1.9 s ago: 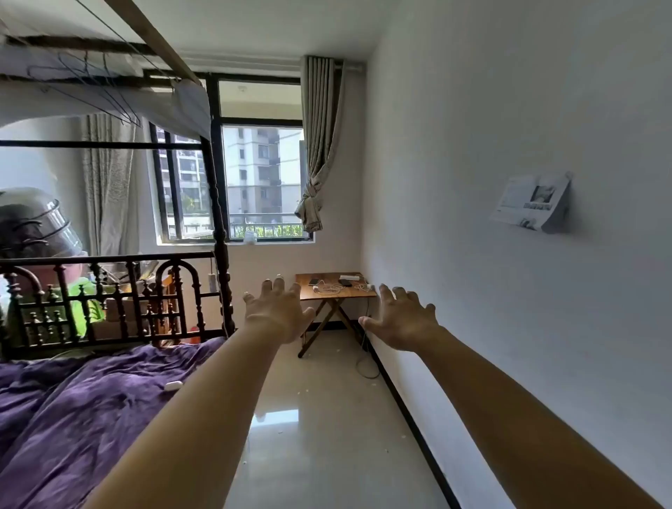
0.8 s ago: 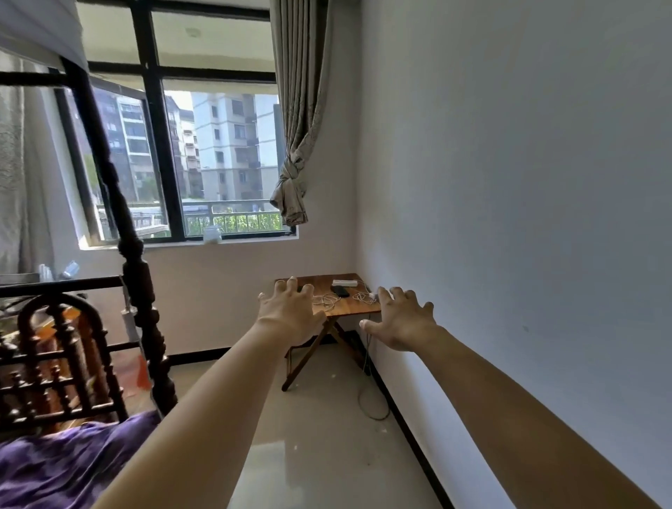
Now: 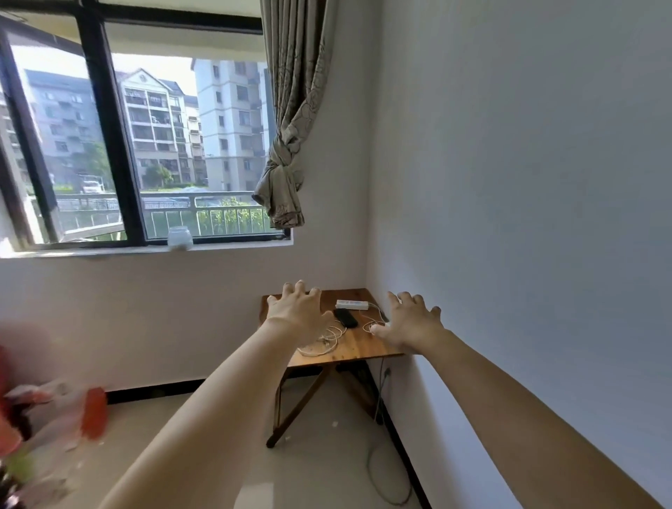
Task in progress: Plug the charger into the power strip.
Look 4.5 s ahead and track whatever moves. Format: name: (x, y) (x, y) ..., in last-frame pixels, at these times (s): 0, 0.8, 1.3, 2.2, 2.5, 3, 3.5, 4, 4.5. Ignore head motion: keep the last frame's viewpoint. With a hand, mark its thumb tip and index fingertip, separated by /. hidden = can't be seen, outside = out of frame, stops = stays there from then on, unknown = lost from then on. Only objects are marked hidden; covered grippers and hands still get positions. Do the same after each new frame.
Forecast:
white charger adapter: hidden (390, 325) (390, 325) (387, 325) (386, 325) (375, 294) (364, 305) stops
white charging cable: (370, 326) (370, 326) (370, 326) (370, 326) (370, 326) (371, 294) (365, 282) stops
left hand: (331, 310)/(317, 286) (346, 258)/(340, 252) (349, 266)/(345, 262) (361, 318)/(361, 316) (361, 313)/(357, 307) (365, 302)/(366, 306) (351, 306)/(354, 300) stops
right hand: (371, 324)/(388, 289) (362, 269)/(368, 254) (362, 276)/(367, 267) (387, 321)/(390, 321) (384, 323)/(388, 319) (370, 288)/(374, 291) (362, 297)/(365, 299) (357, 296)/(362, 293) (355, 294)/(357, 297)

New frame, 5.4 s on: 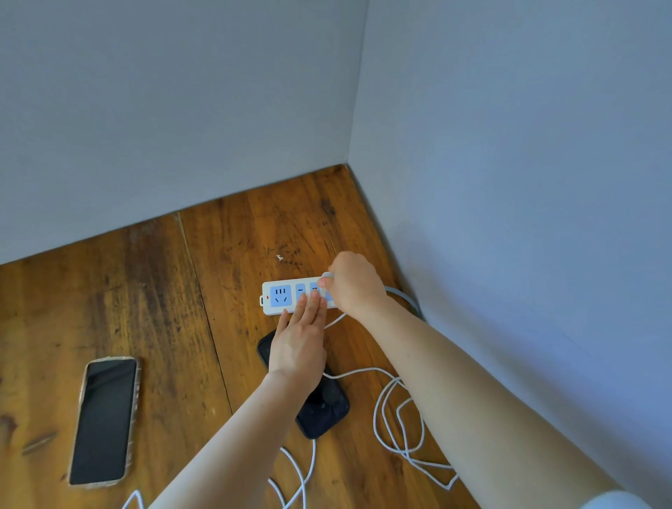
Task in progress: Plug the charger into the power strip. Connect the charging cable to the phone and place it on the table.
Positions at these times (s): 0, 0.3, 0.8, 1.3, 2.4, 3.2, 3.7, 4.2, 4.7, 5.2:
black smartphone: (316, 398) (316, 398) (316, 398) (315, 426) outside outside outside outside outside outside
white charging cable: (402, 425) (402, 425) (427, 445) (430, 470) hidden hidden hidden hidden hidden outside
left hand: (314, 331)/(320, 287) (335, 335)/(323, 289) (323, 426)/(293, 382) (331, 397)/(269, 371) outside outside outside outside outside outside
right hand: (319, 276)/(332, 270) (327, 285)/(338, 262) (460, 417)/(465, 406) (470, 438)/(467, 433) outside outside outside outside outside outside

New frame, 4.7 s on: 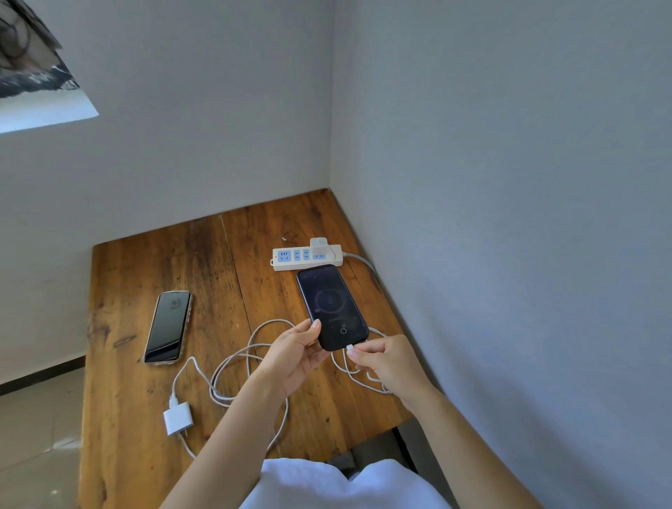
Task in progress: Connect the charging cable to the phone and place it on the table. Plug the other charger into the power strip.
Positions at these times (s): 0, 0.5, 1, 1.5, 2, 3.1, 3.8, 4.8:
black smartphone: (333, 306) (332, 308) (334, 308) (335, 306) (337, 305) (362, 324) (364, 332) (358, 327)
white charging cable: (358, 362) (359, 365) (361, 366) (361, 365) (360, 365) (373, 374) (367, 380) (356, 367)
left hand: (321, 324)/(331, 319) (322, 325)/(329, 320) (324, 324)/(330, 320) (324, 323)/(330, 318) (327, 322)/(332, 317) (354, 339)/(359, 336) (347, 351)/(341, 351) (152, 479)/(141, 437)
right hand: (348, 347)/(345, 347) (346, 351)/(344, 350) (350, 351)/(347, 353) (350, 349)/(348, 354) (350, 350)/(348, 355) (372, 362)/(370, 370) (375, 371)/(373, 371) (164, 425)/(191, 397)

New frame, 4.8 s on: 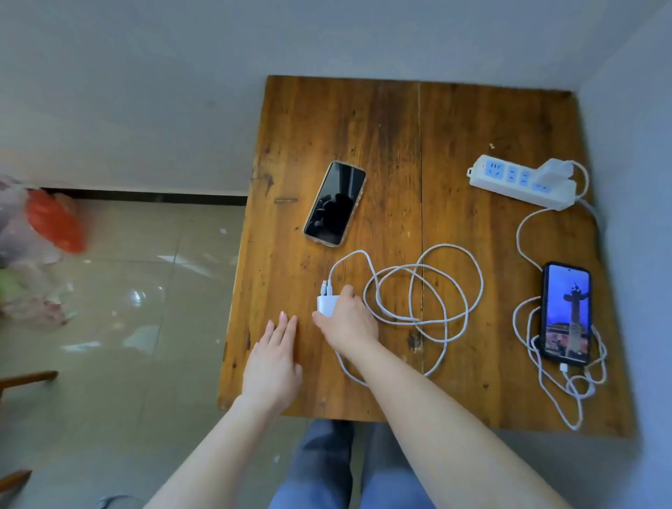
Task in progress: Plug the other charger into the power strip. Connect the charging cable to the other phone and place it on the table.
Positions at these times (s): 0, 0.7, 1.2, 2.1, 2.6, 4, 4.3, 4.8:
white charger adapter: (328, 305) (507, 192) (526, 145) (510, 142) (499, 149) (504, 160) stops
white charging cable: (418, 300) (442, 288) (455, 287) (464, 281) (464, 281) (424, 301) (428, 299) (430, 301)
left hand: (293, 355)/(289, 309) (438, 236)/(429, 246) (493, 191)/(498, 184) (476, 201)/(489, 170) (476, 203)/(489, 169) (288, 300)/(287, 274) (297, 296)/(292, 264) (342, 229)/(300, 197)
right hand: (316, 310)/(343, 292) (502, 191)/(495, 195) (518, 141)/(528, 159) (490, 139)/(520, 144) (486, 144)/(494, 155) (314, 294)/(331, 298) (331, 296)/(332, 301) (343, 302)/(343, 306)

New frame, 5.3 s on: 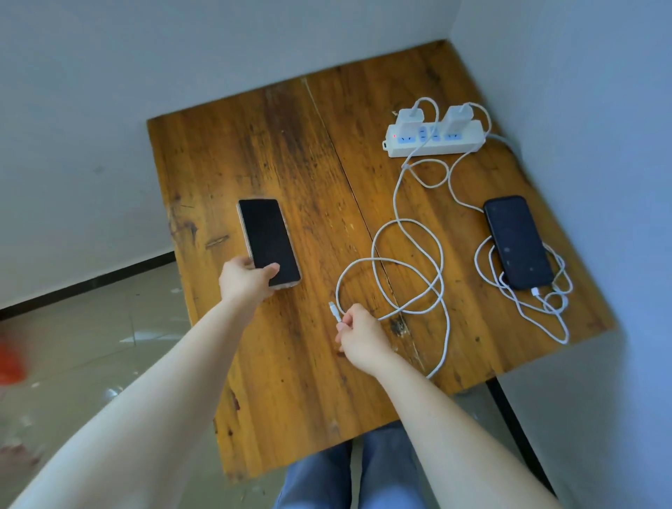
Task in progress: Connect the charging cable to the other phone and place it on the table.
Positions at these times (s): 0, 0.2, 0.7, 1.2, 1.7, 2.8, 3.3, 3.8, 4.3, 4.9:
smartphone in clear case: (269, 242) (276, 275) (275, 323) (286, 306) (306, 290) stops
white charging cable: (397, 277) (398, 279) (401, 301) (418, 290) (423, 287) (423, 292) (424, 295) (424, 292) stops
left hand: (276, 264)/(254, 261) (282, 294)/(268, 295) (282, 345)/(278, 339) (294, 329)/(285, 328) (314, 313)/(301, 309) (314, 324)/(307, 313) (315, 328)/(307, 310) (317, 327)/(311, 308) stops
right hand: (341, 320)/(339, 324) (345, 315)/(341, 325) (318, 356)/(319, 383) (329, 333)/(335, 360) (344, 315)/(350, 339) (350, 335)/(353, 352) (351, 341)/(361, 368) (355, 343)/(360, 368) (358, 340)/(355, 352) (357, 340)/(356, 351)

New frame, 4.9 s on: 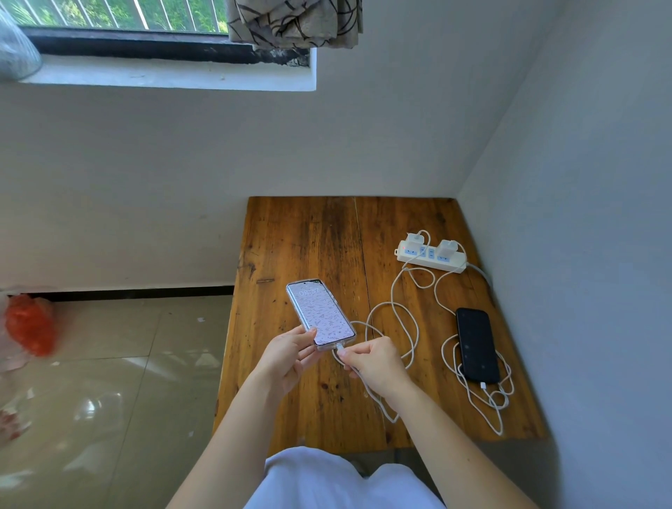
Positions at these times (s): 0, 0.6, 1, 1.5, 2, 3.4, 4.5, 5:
smartphone in clear case: (320, 314) (318, 313) (318, 311) (319, 310) (318, 310) (306, 305) (309, 286) (302, 291)
white charging cable: (387, 335) (387, 334) (388, 332) (388, 331) (387, 331) (375, 326) (372, 325) (375, 332)
left hand: (319, 333)/(320, 324) (317, 333)/(318, 324) (317, 331)/(317, 322) (317, 330)/(318, 321) (315, 330)/(317, 322) (303, 322)/(307, 315) (301, 303)/(305, 296) (294, 307)/(291, 303)
right hand: (339, 348)/(337, 355) (338, 348)/(333, 354) (337, 347)/(334, 352) (336, 346)/(333, 354) (333, 348)/(330, 355) (320, 340)/(317, 344) (314, 336)/(313, 349) (319, 361)/(316, 365)

